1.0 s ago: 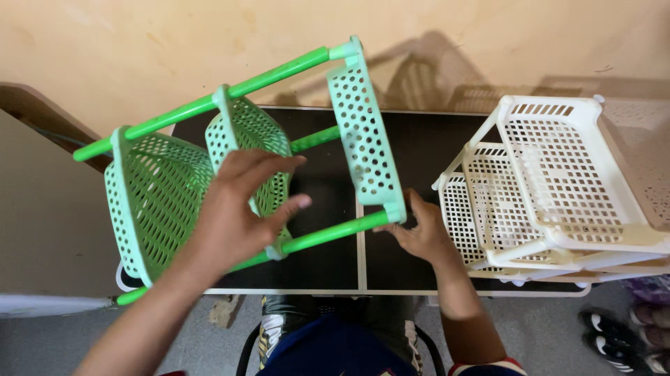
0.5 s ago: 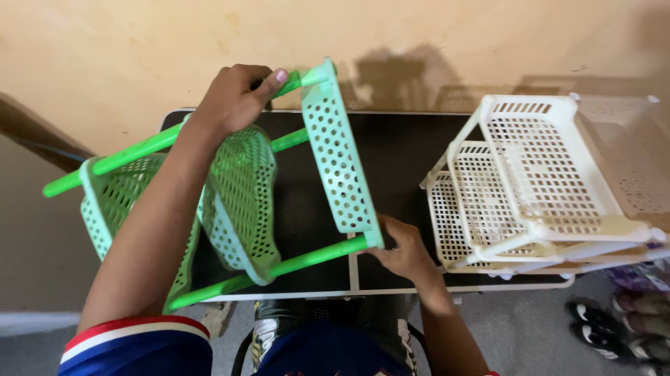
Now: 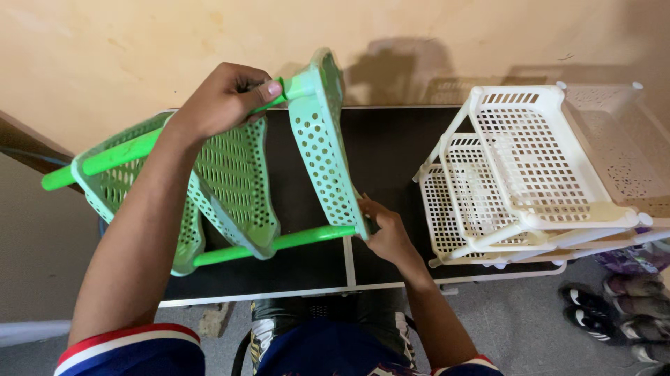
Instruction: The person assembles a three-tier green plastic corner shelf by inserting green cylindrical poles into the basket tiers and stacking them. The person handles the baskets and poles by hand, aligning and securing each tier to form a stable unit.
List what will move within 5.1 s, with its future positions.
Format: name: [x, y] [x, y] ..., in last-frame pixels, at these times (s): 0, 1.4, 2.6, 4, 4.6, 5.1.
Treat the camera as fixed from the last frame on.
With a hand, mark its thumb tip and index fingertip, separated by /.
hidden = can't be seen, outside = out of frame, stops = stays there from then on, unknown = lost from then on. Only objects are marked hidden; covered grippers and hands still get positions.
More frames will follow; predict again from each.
green three-tier corner shelf: [230, 178] [171, 174] [214, 156] [291, 168] [331, 111] [344, 91]
left hand: [278, 89]/[276, 111] [352, 190]/[340, 158] [358, 199]/[344, 164] [277, 170]/[288, 138] [304, 122]/[297, 114] [329, 103]/[321, 95]
right hand: [346, 229]/[347, 207] [373, 162]/[358, 146] [371, 185]/[364, 152] [378, 145]/[392, 124] [413, 102]/[408, 93] [423, 102]/[420, 90]

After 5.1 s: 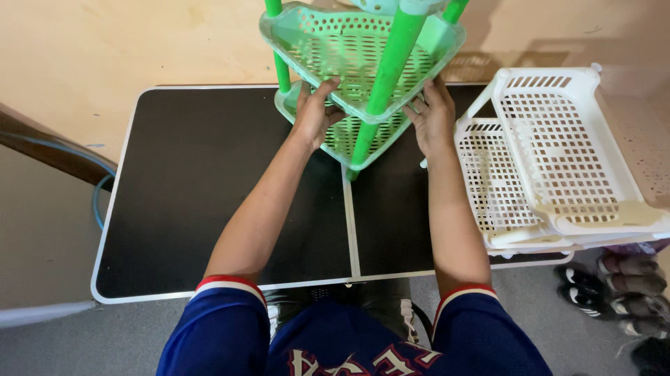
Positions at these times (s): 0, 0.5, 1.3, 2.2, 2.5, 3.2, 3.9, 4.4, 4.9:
green three-tier corner shelf: [361, 63] [366, 47] outside stops
left hand: [335, 80]/[325, 72] [342, 61]/[328, 53] [318, 82]/[306, 68] [306, 188]/[289, 161] [301, 182]/[285, 156] [301, 182]/[289, 160] stops
right hand: [433, 80]/[430, 67] [420, 87]/[423, 76] [390, 122]/[402, 99] [364, 183]/[374, 158] stops

